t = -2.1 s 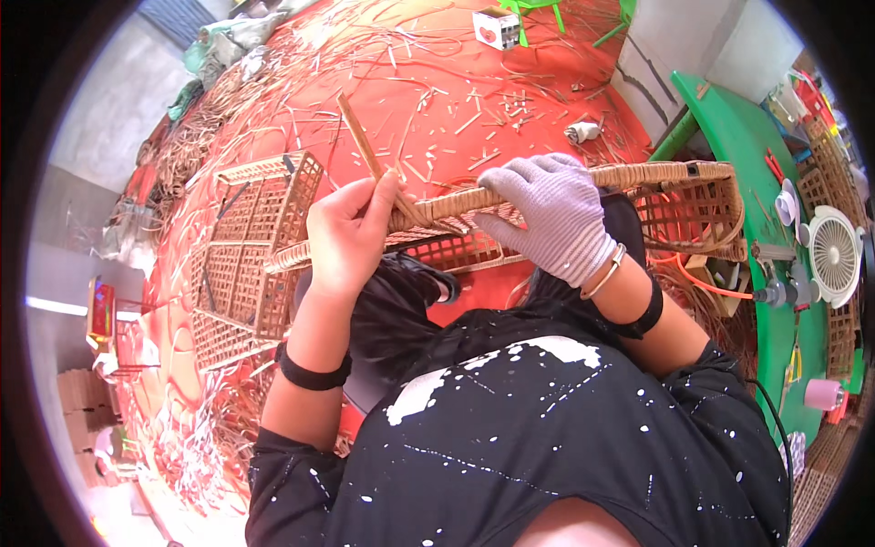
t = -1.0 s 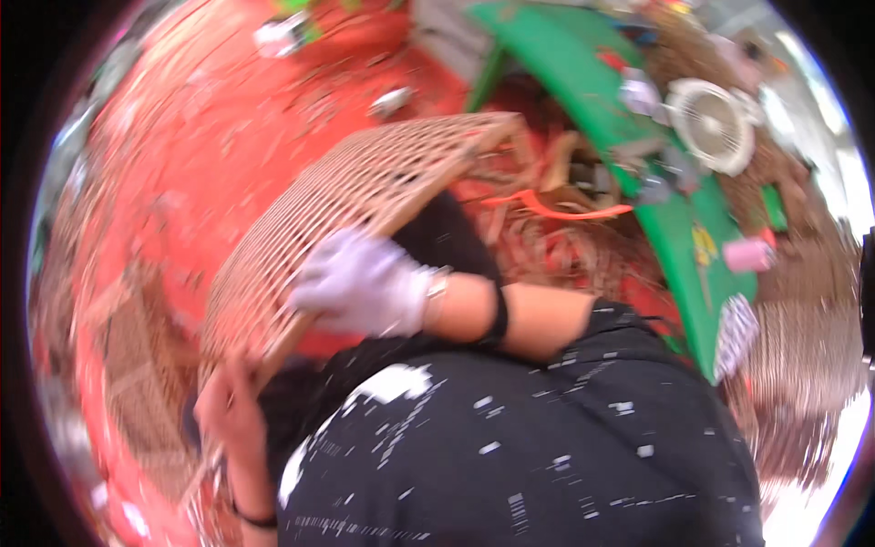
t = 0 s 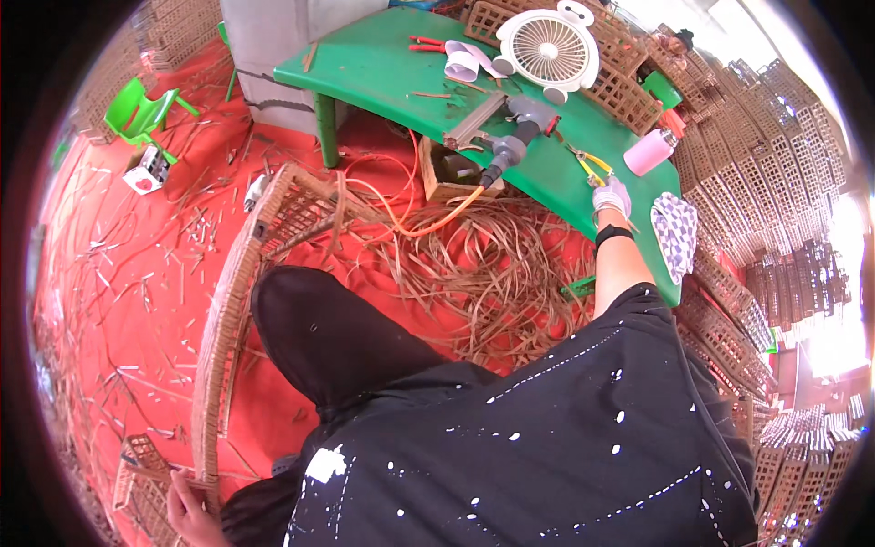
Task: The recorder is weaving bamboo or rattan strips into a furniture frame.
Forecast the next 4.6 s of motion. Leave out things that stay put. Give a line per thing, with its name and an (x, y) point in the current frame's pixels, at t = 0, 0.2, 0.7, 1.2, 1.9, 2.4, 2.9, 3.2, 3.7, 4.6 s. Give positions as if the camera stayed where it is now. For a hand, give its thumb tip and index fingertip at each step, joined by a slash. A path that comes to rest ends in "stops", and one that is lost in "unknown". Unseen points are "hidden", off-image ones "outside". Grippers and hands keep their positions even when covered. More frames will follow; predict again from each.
large woven rattan lattice panel: (230, 308) (224, 314) (219, 376) (209, 409) (215, 384) (229, 361) (207, 413) (208, 421) (206, 418) (208, 390)
short brown rattan strip: (157, 473) (146, 477) (184, 482) (199, 506) (211, 502) (215, 504) (219, 507) (218, 512) (258, 515) (222, 501)
left hand: (176, 477)/(188, 473) (161, 479)/(173, 476) (194, 486)/(203, 487) (217, 506)/(223, 494) (235, 502)/(247, 490) (231, 514)/(238, 505) (235, 514)/(247, 499) (240, 514)/(247, 495) (261, 519)/(249, 509) (230, 512)/(214, 506)
right hand: (596, 181)/(602, 182) (588, 180)/(596, 178) (600, 177)/(599, 175) (628, 141)/(632, 143) (609, 144)/(603, 143) (602, 167)/(597, 158) (595, 122)/(600, 110) (313, 236)/(293, 230) (255, 490)/(240, 481) (257, 505)/(252, 497)

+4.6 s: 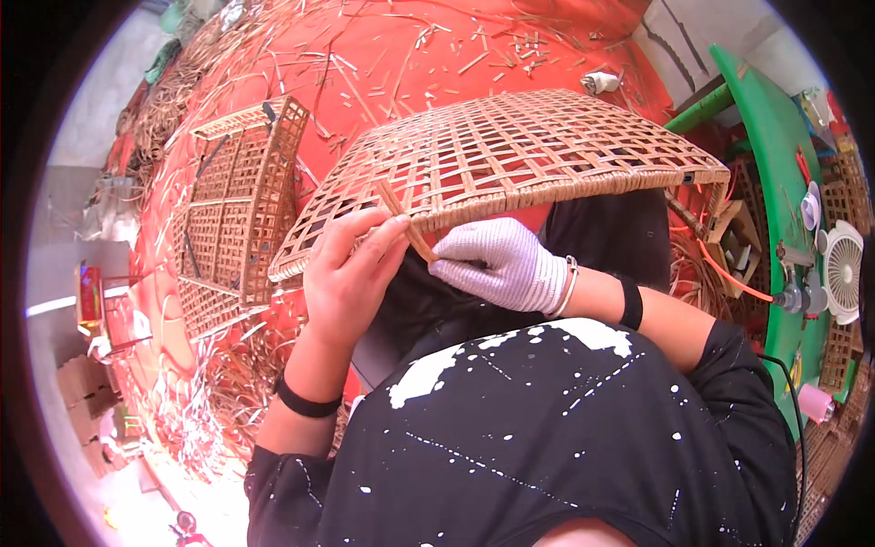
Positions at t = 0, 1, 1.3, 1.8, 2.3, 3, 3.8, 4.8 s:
large woven rattan lattice panel: (499, 150) (499, 150) (499, 150) (499, 150) (499, 150) (499, 150) (452, 162) (429, 153)
left hand: (396, 242)/(398, 220) (396, 247)/(402, 229) (394, 244)/(399, 226) (387, 231)/(391, 217) (393, 244)/(396, 231) (397, 234)/(403, 216) (431, 250)/(426, 239) (442, 255)/(440, 244)
right hand: (443, 272)/(444, 261) (416, 265)/(418, 280) (414, 260)/(413, 277) (405, 253)/(405, 271) (407, 268)/(412, 283) (408, 252)/(409, 270) (414, 229)/(413, 247) (413, 242)/(394, 220)

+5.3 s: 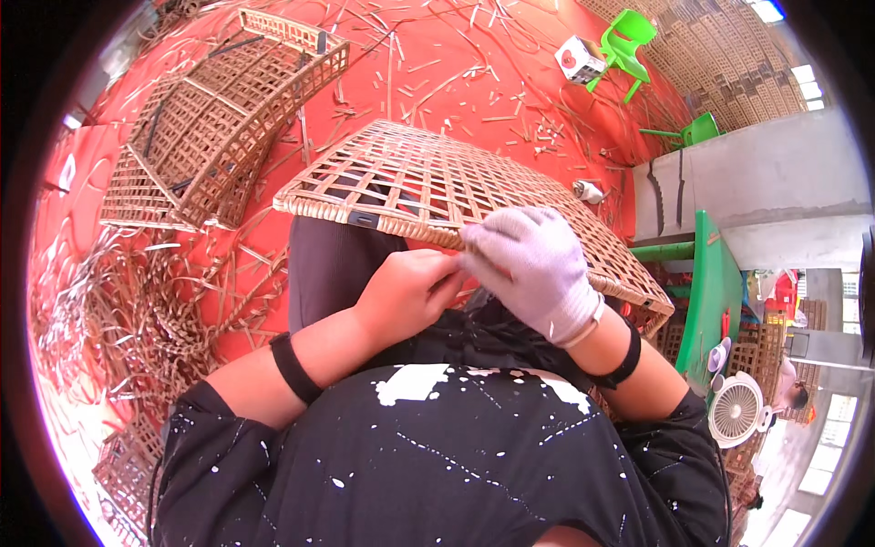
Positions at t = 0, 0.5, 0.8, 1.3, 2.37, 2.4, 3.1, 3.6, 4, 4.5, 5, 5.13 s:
large woven rattan lattice panel: (462, 187) (467, 179) (473, 194) (509, 211) (547, 222) (548, 224) (556, 227) (547, 221) (533, 213) stops
short brown rattan strip: (462, 252) (453, 223) (477, 214) (462, 183) (467, 165) (469, 167) (480, 207) (478, 212) (471, 232) (479, 220) (477, 220) (485, 216)
left hand: (459, 278)/(462, 271) (459, 252)/(459, 268) (458, 254)/(454, 266) (454, 247)/(450, 251) (458, 206)/(436, 199) (458, 207)/(435, 199) (483, 215)/(461, 202) (482, 207)/(459, 211) (484, 216)/(466, 210) (490, 207)/(466, 206) stops
right hand: (471, 256)/(479, 236) (476, 211)/(452, 206) (487, 219)/(488, 213) (475, 144)/(476, 155) (511, 244)/(516, 230) (513, 245)/(515, 233) (514, 251)/(513, 242) (489, 259)/(517, 237) (472, 244)/(492, 227) (483, 242)/(501, 228) (483, 237)/(499, 230) (491, 238)/(503, 232)

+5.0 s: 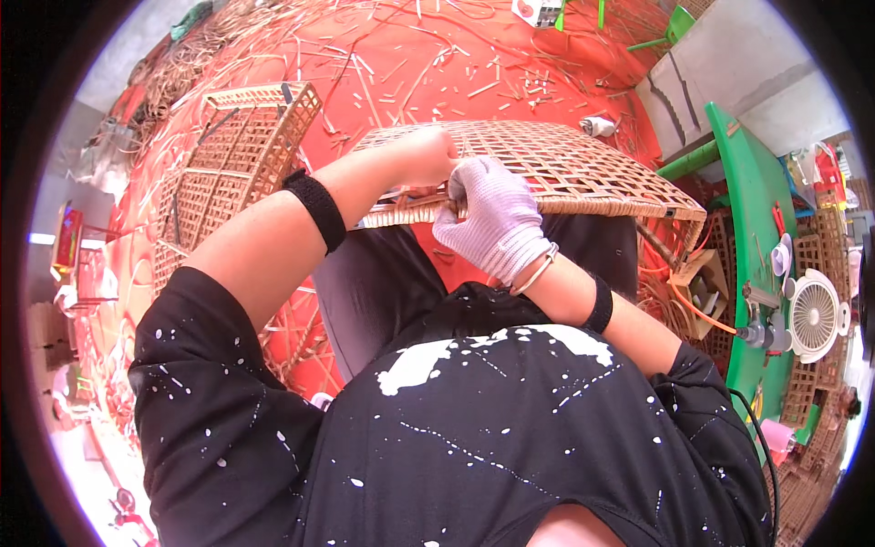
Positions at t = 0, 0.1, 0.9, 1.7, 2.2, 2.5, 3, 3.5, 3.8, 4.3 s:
large woven rattan lattice panel: (509, 161) (508, 161) (521, 161) (554, 168) (542, 166) (535, 164) (497, 166) (488, 164) (469, 162) (446, 153)
gray pneumatic nail gun: (766, 323) (766, 323) (766, 323) (766, 323) (766, 323) (756, 324) (755, 305) (773, 225) (563, 170) (472, 176)
left hand: (464, 171)/(442, 181) (464, 171)/(441, 179) (461, 177)/(439, 177) (454, 176)/(438, 179) (426, 169)/(405, 179) (421, 168)/(405, 178) (454, 178)/(433, 185) (469, 175)/(454, 182) (474, 169)/(462, 175) (476, 170)/(467, 167)
right hand: (456, 202)/(465, 190) (465, 200)/(472, 190) (496, 212)/(494, 188) (490, 201)/(482, 193) (764, 285)/(763, 292) (769, 339)/(756, 341) (772, 304)/(770, 314) (789, 225)/(780, 232) (616, 176)/(635, 214) (524, 181)/(560, 201)

